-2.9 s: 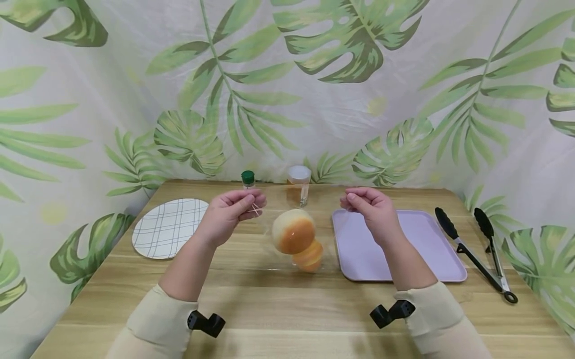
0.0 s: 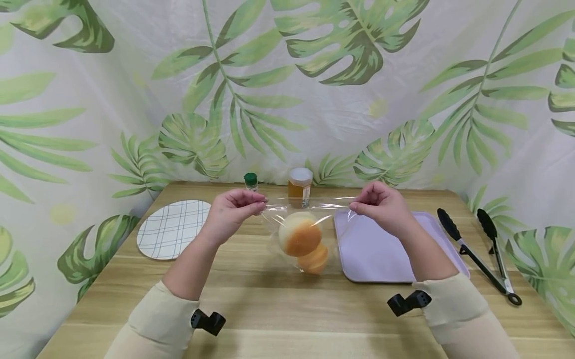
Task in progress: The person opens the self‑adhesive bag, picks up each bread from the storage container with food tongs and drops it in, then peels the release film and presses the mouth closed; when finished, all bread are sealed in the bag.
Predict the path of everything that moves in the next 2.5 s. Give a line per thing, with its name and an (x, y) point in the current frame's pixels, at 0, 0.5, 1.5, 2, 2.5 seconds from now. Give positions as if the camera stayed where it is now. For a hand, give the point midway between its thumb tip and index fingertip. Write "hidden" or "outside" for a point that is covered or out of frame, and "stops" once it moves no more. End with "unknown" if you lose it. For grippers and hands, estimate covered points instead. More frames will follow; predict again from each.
left hand: (255, 204) (265, 206) (266, 211) (263, 210) (256, 209)
right hand: (343, 206) (340, 199) (294, 214) (327, 213) (324, 209)

